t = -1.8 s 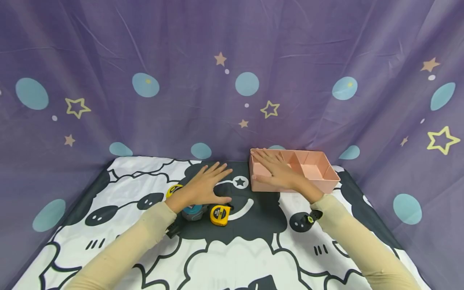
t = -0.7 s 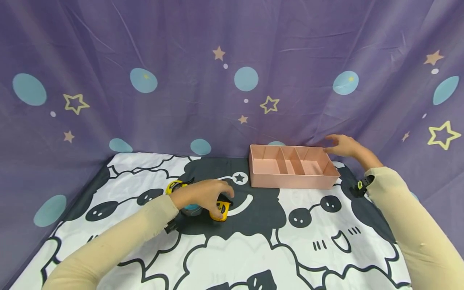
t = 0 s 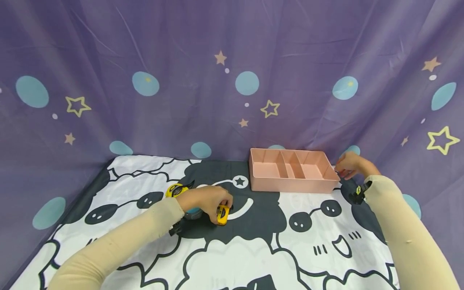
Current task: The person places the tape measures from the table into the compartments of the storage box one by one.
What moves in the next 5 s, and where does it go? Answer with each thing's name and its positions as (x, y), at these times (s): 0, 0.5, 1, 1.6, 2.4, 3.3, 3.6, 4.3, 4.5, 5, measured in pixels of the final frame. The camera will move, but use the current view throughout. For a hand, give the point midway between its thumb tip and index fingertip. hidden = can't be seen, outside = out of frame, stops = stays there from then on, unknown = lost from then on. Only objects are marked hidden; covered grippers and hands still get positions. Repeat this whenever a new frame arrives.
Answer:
pink three-compartment storage box: (293, 171) (293, 171) (291, 170) (280, 169) (258, 170) (252, 171) stops
right hand: (331, 168) (327, 171) (327, 169) (316, 166) (295, 169) (287, 170) stops

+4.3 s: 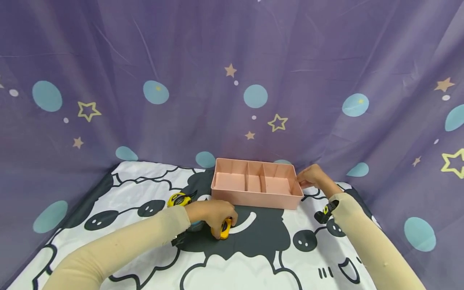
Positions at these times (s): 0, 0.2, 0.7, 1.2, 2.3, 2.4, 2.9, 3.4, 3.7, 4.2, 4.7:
small orange-yellow tape measure: (225, 228) (224, 228) (225, 228) (226, 221) (217, 189) (217, 186) (224, 180) (230, 168) (234, 168) stops
left hand: (220, 233) (220, 233) (220, 233) (222, 226) (214, 195) (214, 194) (221, 184) (227, 172) (233, 171) stops

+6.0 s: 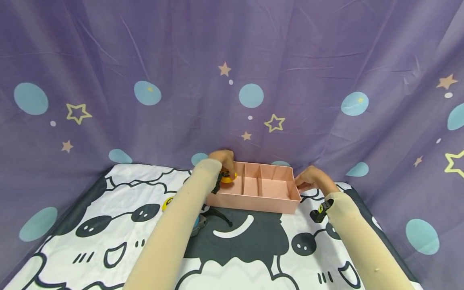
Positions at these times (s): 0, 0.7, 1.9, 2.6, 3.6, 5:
left hand: (226, 173) (230, 176) (230, 177) (229, 177) (222, 178) (182, 195)

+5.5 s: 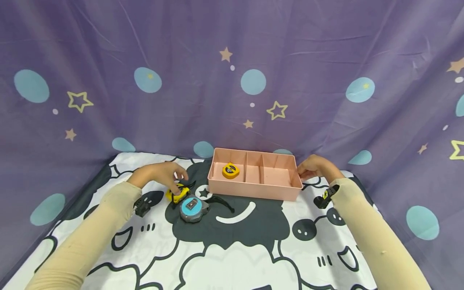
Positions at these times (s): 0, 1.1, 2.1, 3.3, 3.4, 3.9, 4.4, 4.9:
yellow and black tape measure: (178, 193) (178, 192) (178, 192) (178, 192) (178, 192) (178, 192) (176, 189) (176, 182)

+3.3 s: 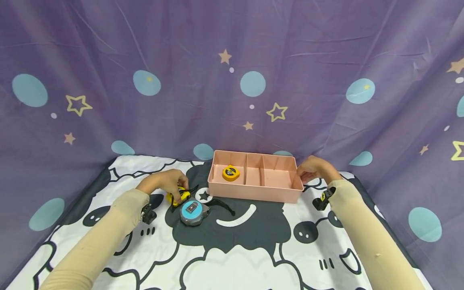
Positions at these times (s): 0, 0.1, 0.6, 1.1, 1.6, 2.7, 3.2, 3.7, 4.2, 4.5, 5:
yellow and black tape measure: (178, 196) (178, 196) (178, 195) (176, 192) (176, 185) (196, 167) (208, 160) (220, 157) (235, 155) (243, 155) (256, 156)
left hand: (177, 198) (178, 197) (178, 197) (174, 195) (175, 188) (192, 169) (205, 164) (217, 161) (232, 160) (240, 161) (253, 160)

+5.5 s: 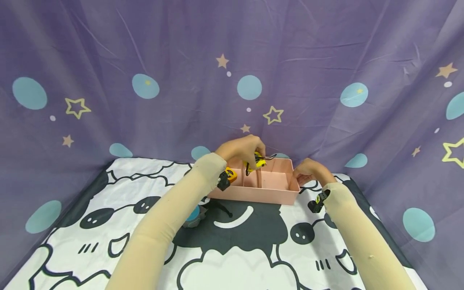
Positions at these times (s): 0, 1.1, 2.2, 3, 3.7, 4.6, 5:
yellow and black tape measure: (257, 162) (253, 168) (251, 170) stops

